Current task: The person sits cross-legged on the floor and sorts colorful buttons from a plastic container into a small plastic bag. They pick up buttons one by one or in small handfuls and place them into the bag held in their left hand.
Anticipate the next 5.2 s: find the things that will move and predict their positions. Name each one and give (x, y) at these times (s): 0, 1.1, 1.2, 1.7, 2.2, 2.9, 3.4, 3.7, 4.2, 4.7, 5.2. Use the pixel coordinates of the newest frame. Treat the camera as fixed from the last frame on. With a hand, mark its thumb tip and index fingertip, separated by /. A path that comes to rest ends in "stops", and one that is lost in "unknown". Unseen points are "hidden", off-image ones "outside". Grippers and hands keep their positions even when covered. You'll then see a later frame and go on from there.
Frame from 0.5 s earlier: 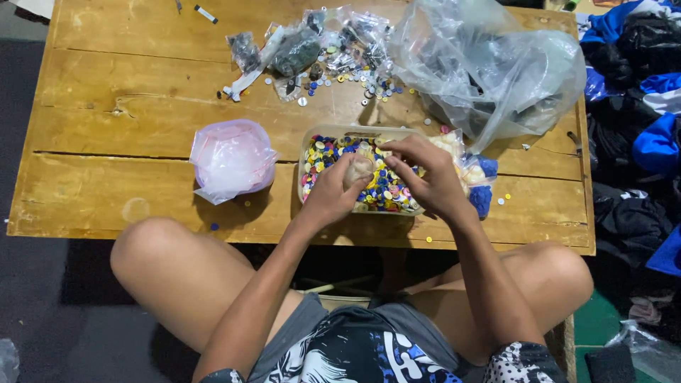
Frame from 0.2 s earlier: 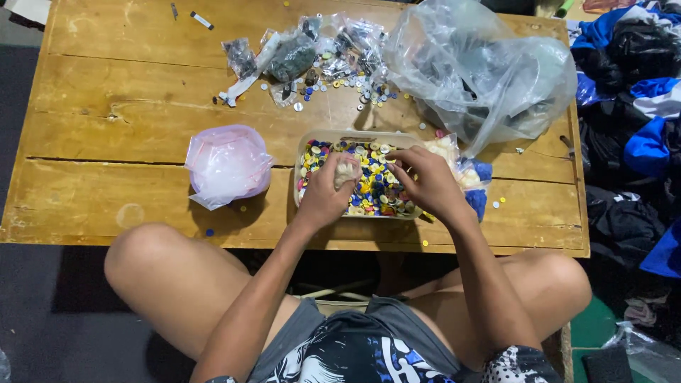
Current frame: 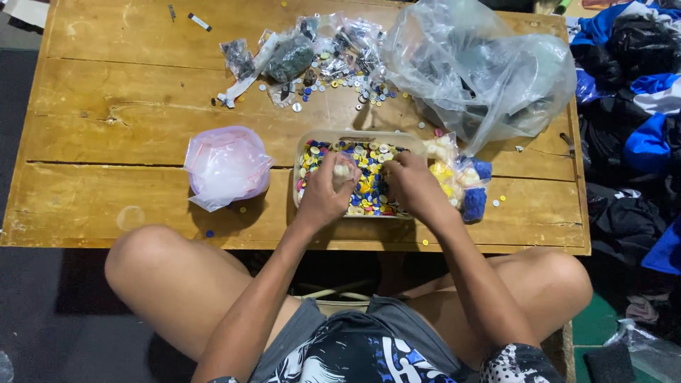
small clear bag of cream buttons: (342, 171) (320, 159) (321, 159) (334, 166) (332, 165) (331, 164) (333, 165) (334, 166) (347, 174) (342, 175) (337, 169)
left hand: (354, 182)/(354, 166) (340, 154)/(325, 142) (341, 156)/(324, 141) (351, 166)/(348, 150) (350, 164)/(344, 148) (349, 164)/(342, 149) (351, 166)/(344, 151) (351, 167)/(345, 151) (360, 185)/(359, 163) (359, 178)/(355, 166) (349, 165)/(344, 166)
right hand: (391, 183)/(384, 170) (385, 168)/(376, 166) (381, 170)/(364, 156) (393, 186)/(384, 187) (370, 167)/(368, 159) (367, 171)/(368, 164) (366, 194)/(361, 181) (373, 182)/(366, 176) (368, 162)/(365, 153) (371, 167)/(367, 153) (370, 193)/(362, 178)

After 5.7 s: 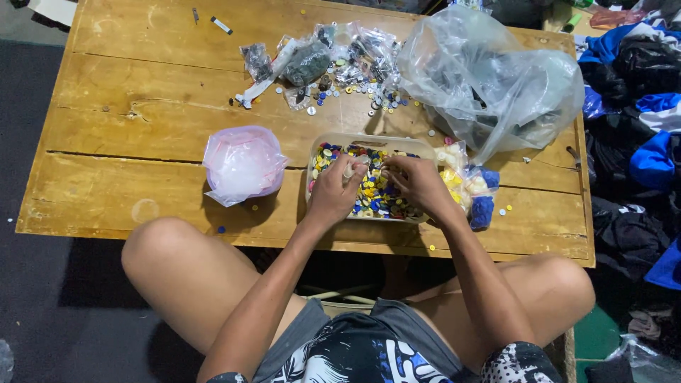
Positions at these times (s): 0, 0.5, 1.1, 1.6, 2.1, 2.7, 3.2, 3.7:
left hand: (366, 166)/(360, 169) (372, 171)/(358, 162) (372, 171)/(359, 164) (371, 173)/(357, 162) (353, 168)/(346, 145) (369, 169)/(358, 148) stops
right hand: (386, 174)/(380, 165) (398, 158)/(387, 158) (402, 167)/(390, 150) (401, 168)/(387, 158) (387, 199)/(383, 176) (405, 171)/(392, 158) (392, 197)/(387, 192) (393, 189)/(390, 181)

